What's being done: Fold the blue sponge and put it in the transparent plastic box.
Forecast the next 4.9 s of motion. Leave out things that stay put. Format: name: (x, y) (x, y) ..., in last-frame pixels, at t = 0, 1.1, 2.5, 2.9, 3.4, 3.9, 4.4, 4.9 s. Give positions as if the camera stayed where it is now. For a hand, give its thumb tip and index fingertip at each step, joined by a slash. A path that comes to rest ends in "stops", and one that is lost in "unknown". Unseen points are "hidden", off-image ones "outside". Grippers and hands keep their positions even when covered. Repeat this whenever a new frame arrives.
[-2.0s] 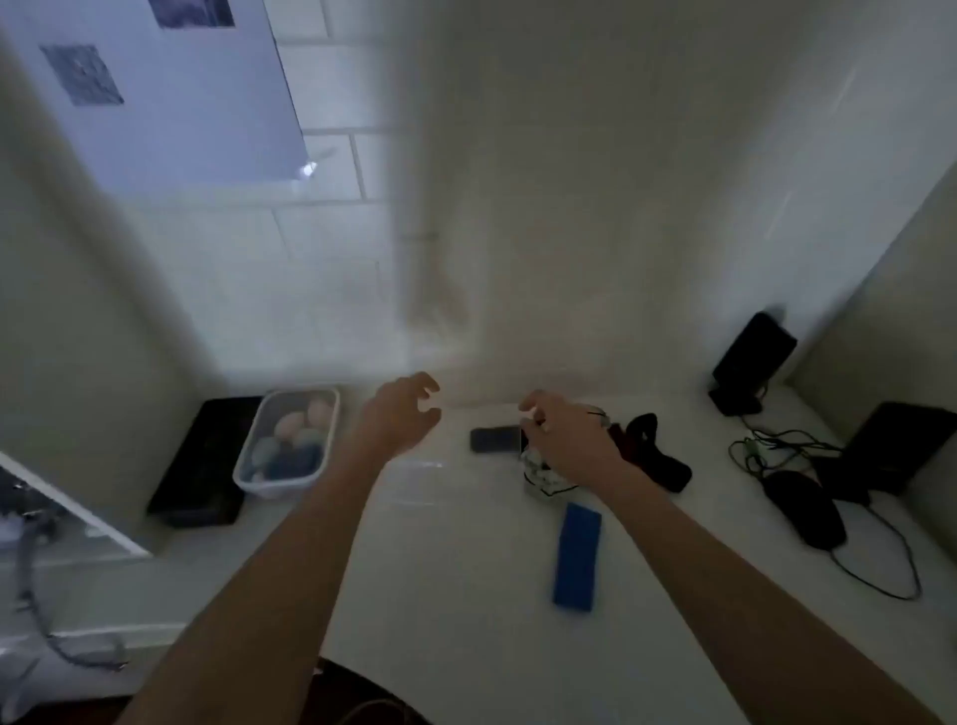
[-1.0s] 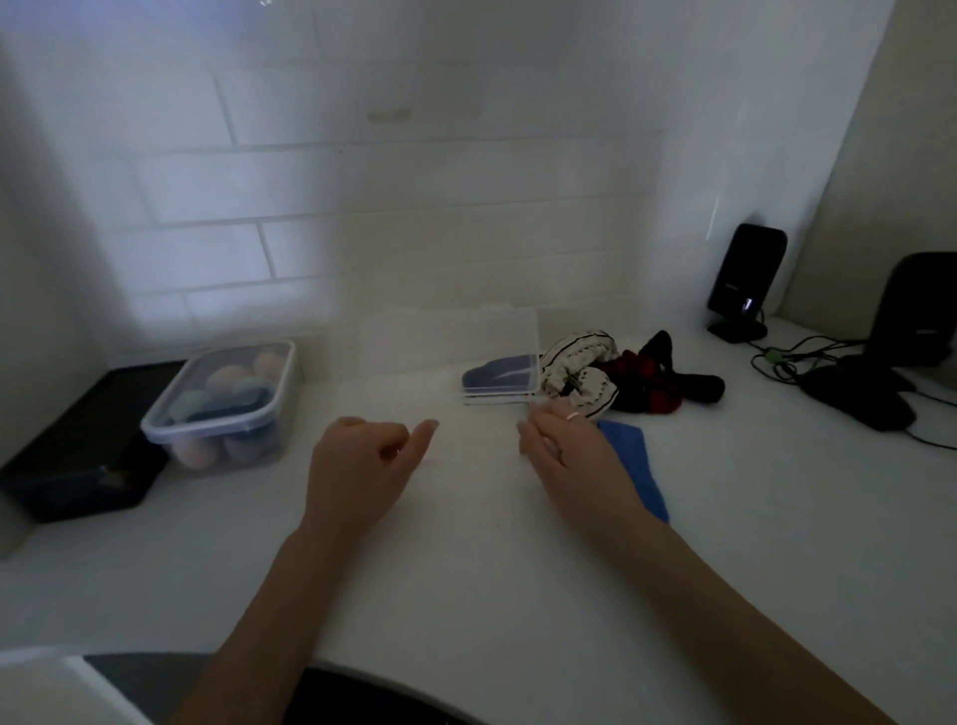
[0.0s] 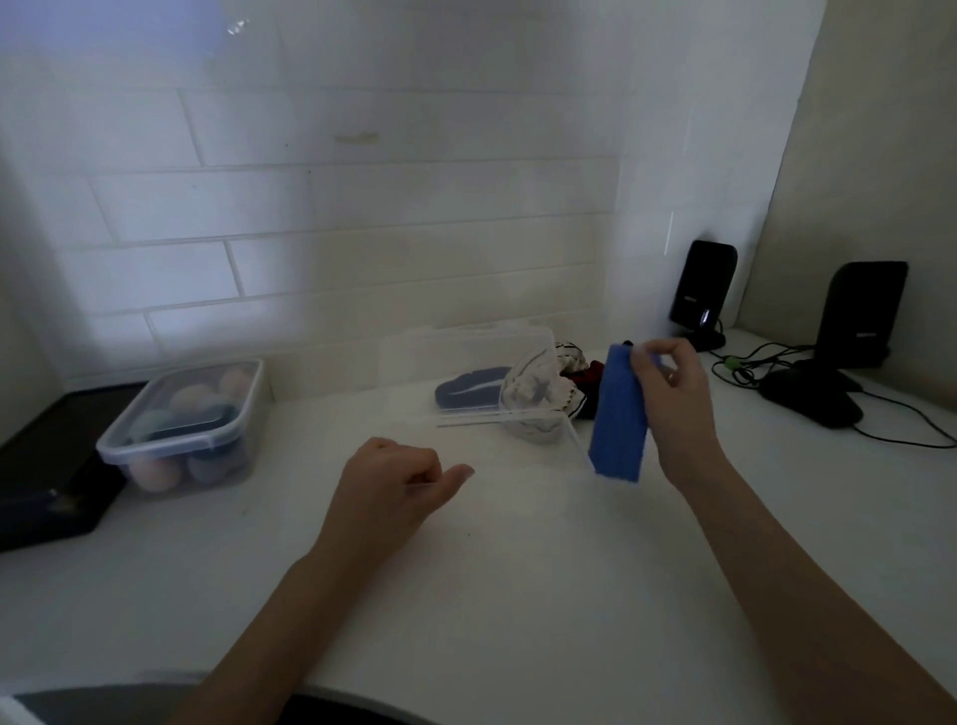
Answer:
blue sponge strip: (622, 411) (531, 403) (521, 415) (522, 424) (534, 425) (484, 465) (455, 519) (460, 524)
left hand: (465, 467)/(417, 499) (531, 387)/(552, 386) (536, 446)/(542, 378) (556, 429)/(553, 380) (550, 413)/(569, 400) (472, 409)/(470, 420) (469, 410)/(468, 436) (466, 412)/(467, 439)
right hand: (634, 345)/(634, 352) (524, 399)/(520, 373) (561, 404)/(528, 403) (523, 395)/(517, 399) (536, 395)/(525, 401) (477, 436)/(489, 445) (455, 496)/(495, 509) (440, 515)/(447, 488)

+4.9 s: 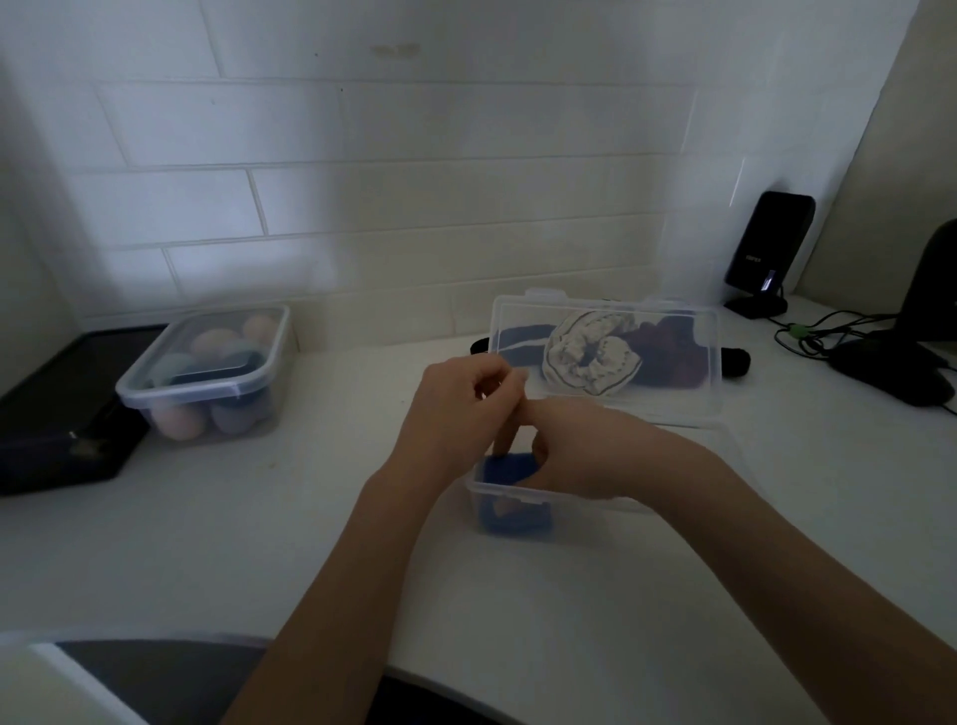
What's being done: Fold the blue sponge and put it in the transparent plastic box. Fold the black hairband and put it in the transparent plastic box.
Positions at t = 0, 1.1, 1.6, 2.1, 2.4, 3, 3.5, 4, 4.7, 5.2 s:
blue sponge strip: (513, 492) (527, 463) stops
black hairband: (516, 345) (516, 346) (466, 327) (545, 274) (583, 302) (596, 312) (588, 296) (586, 307) (560, 341) (577, 344)
left hand: (517, 369)/(517, 400) (506, 351)/(502, 343) (441, 315)/(445, 316) (496, 290)/(513, 250) (547, 324)/(584, 327) (609, 337)/(626, 332) (610, 347)/(606, 339) (562, 326)/(561, 290) (532, 289)/(564, 275) (564, 296)/(579, 274)
right hand: (486, 480)/(492, 451) (571, 480)/(591, 479) (554, 435)/(568, 445) (559, 331)/(569, 268) (580, 313)/(577, 274) (587, 291)/(611, 315) (594, 292)/(587, 282) (602, 283)/(585, 268) (582, 381)/(551, 364) (576, 351)/(576, 328)

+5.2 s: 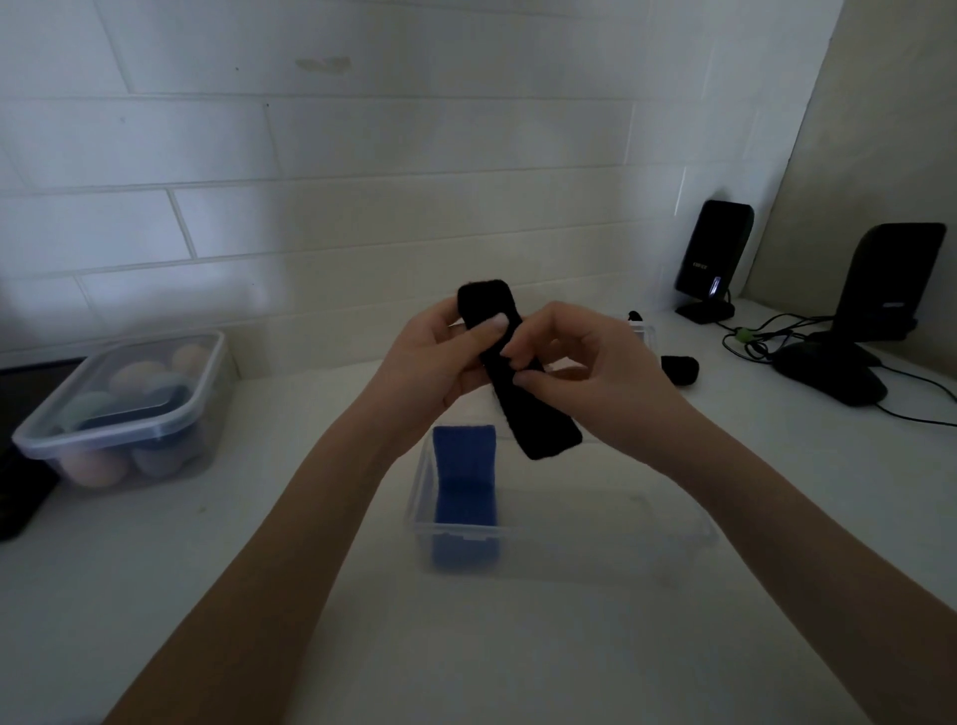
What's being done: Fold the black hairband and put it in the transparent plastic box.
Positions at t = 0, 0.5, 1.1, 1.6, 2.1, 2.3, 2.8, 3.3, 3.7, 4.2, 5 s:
blue sponge strip: (465, 499) (465, 499) (465, 499) (465, 499) (465, 499) (465, 499) (465, 499) (465, 499) (465, 499) (465, 499) (465, 528)
black hairband: (514, 369) (506, 369) (529, 337) (563, 352) (534, 348) (530, 350) (537, 354) (540, 350) (529, 359) (538, 395) (530, 521)
left hand: (502, 318)/(517, 294) (491, 299)/(515, 303) (525, 339)/(540, 331) (550, 402)/(557, 372) (528, 347)/(530, 342) (527, 339)/(525, 339) (532, 345)/(533, 361) (549, 363)/(502, 370) (541, 374)/(544, 333) (489, 289)/(498, 356) (520, 418)/(500, 442)
right hand: (516, 375)/(512, 353) (497, 400)/(506, 388) (544, 319)/(556, 316) (558, 327)/(561, 299) (550, 321)/(531, 313) (546, 325)/(527, 320) (547, 314)/(529, 313) (554, 305)/(535, 308) (545, 318)/(529, 305) (542, 363)/(543, 365) (524, 482)/(570, 473)

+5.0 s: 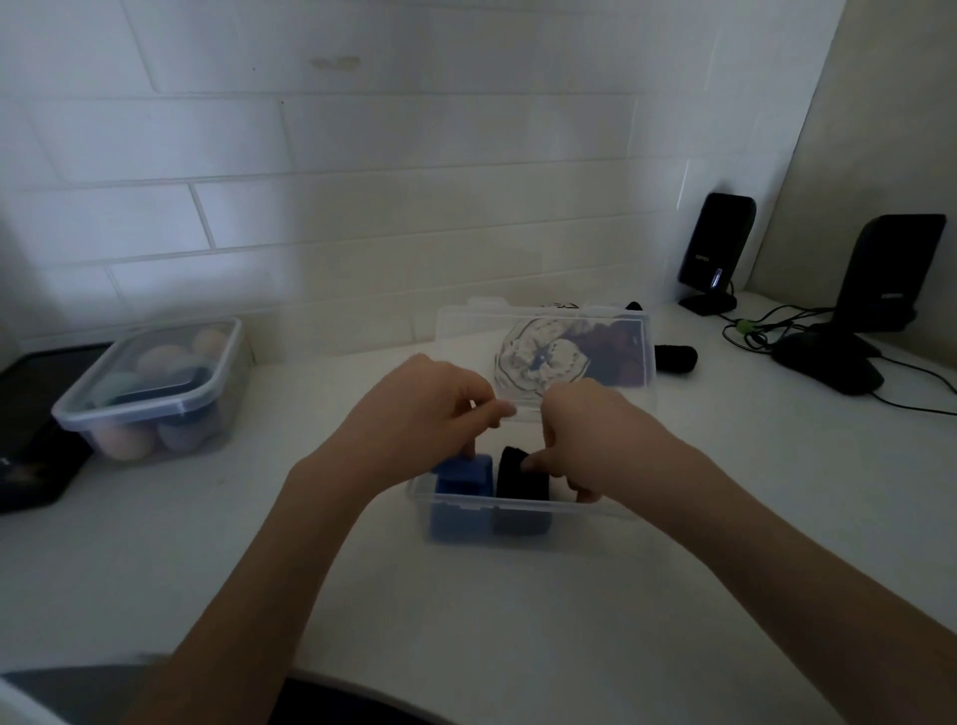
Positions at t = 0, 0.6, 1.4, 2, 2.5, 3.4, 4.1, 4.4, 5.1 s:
blue sponge strip: (462, 495) (460, 500) (474, 433) (491, 391) (484, 394) (462, 417) (460, 434) (458, 481) (444, 500)
left hand: (516, 397)/(498, 420) (468, 482)/(478, 459) (498, 440)/(471, 415) (478, 362)/(476, 326) (466, 369)/(476, 331) (454, 384)/(441, 368) (452, 401)/(477, 386) (470, 437)/(493, 430) (458, 438)/(481, 452)
right hand: (520, 459)/(563, 449) (523, 461)/(564, 453) (470, 379)/(489, 458) (487, 373)/(476, 373) (475, 386)/(480, 368) (487, 419)/(469, 396) (530, 475)/(492, 409) (535, 478)/(502, 412) (516, 455)/(494, 407)

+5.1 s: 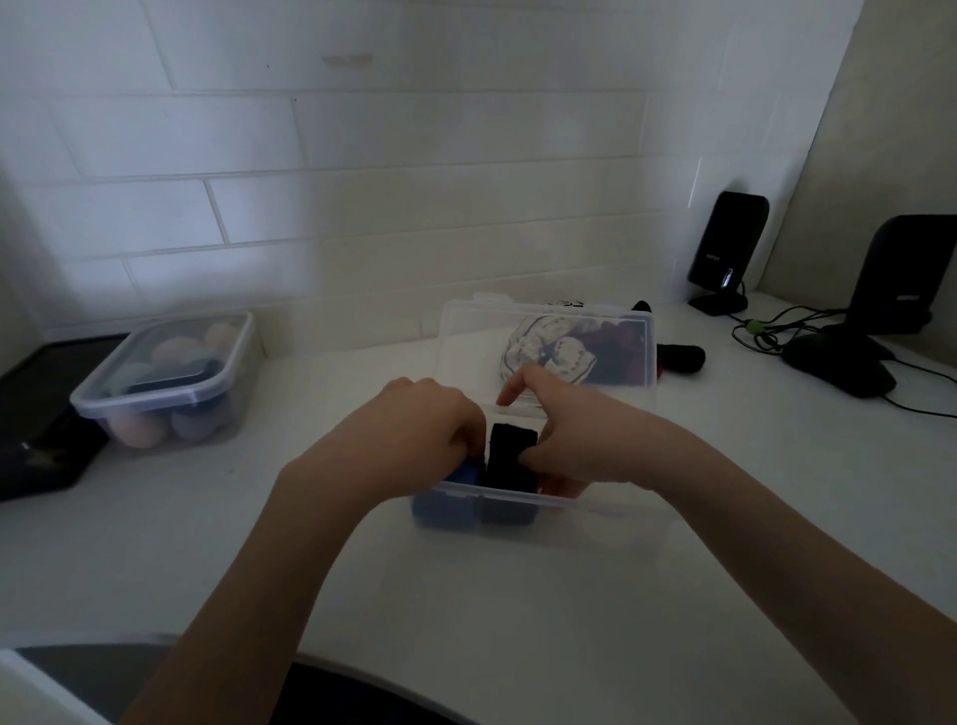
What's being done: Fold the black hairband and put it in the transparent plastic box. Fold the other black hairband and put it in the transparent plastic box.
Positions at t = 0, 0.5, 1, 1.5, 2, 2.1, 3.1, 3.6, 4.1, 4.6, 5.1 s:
black hairband: (511, 474) (505, 481) (502, 489) (502, 496) (503, 486) stops
black hairband: (674, 356) (674, 356) (674, 356) (674, 356) (674, 356) (671, 355) (650, 352) (624, 210) (534, 302) (510, 327) (513, 332)
left hand: (462, 432)/(485, 447) (473, 448)/(501, 447) (469, 435)/(496, 438) (470, 444)/(492, 460) (461, 419)/(491, 435) (441, 397)/(478, 418) (413, 376)/(435, 387) (385, 332)/(420, 333) (548, 311)/(537, 260) (490, 269)/(567, 283) (522, 313)/(551, 304)
right hand: (519, 451)/(498, 403) (517, 444)/(505, 399) (490, 496)/(477, 467) (491, 477)/(480, 480) (515, 451)/(504, 456) (552, 379)/(549, 393) (639, 362)/(651, 356) (634, 190)/(655, 175) (529, 227)/(532, 213) (517, 274)/(507, 243) (538, 262)/(538, 290)

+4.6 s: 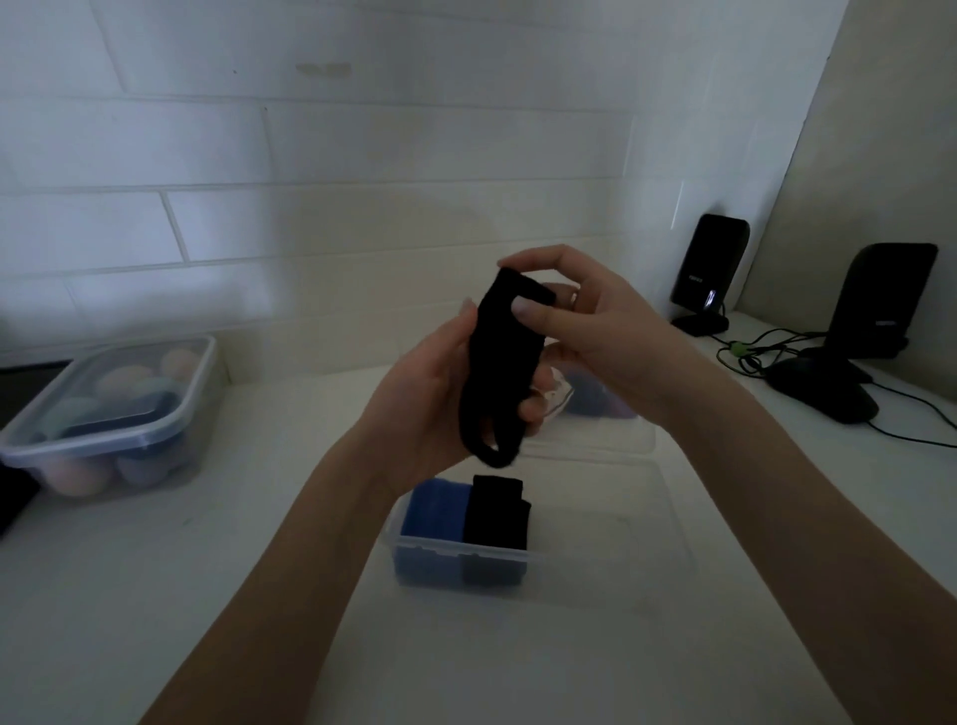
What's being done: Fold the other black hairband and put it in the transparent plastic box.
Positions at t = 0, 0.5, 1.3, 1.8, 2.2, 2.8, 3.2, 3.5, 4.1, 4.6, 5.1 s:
black hairband: (504, 363) (508, 369) (501, 370) (485, 332) (465, 357) (496, 345) (462, 361) (478, 330) (493, 353) (493, 355) (507, 380)
left hand: (483, 303)/(567, 319) (518, 350)/(547, 338) (522, 356)/(553, 385) (469, 340)/(478, 307) (464, 320)/(496, 322) (492, 353)/(516, 322) (471, 326)/(497, 304) (485, 348)/(511, 312) (468, 325)/(526, 321) (520, 384)/(535, 341) (539, 385)/(532, 417)
right hand: (511, 306)/(499, 272) (536, 295)/(534, 324) (495, 330)/(484, 308) (497, 344)/(499, 320) (483, 399)/(476, 373) (491, 328)/(505, 324) (479, 394)/(461, 359) (485, 349)/(490, 361) (490, 349)/(480, 359) (501, 350)/(515, 294) (497, 338)/(491, 356)

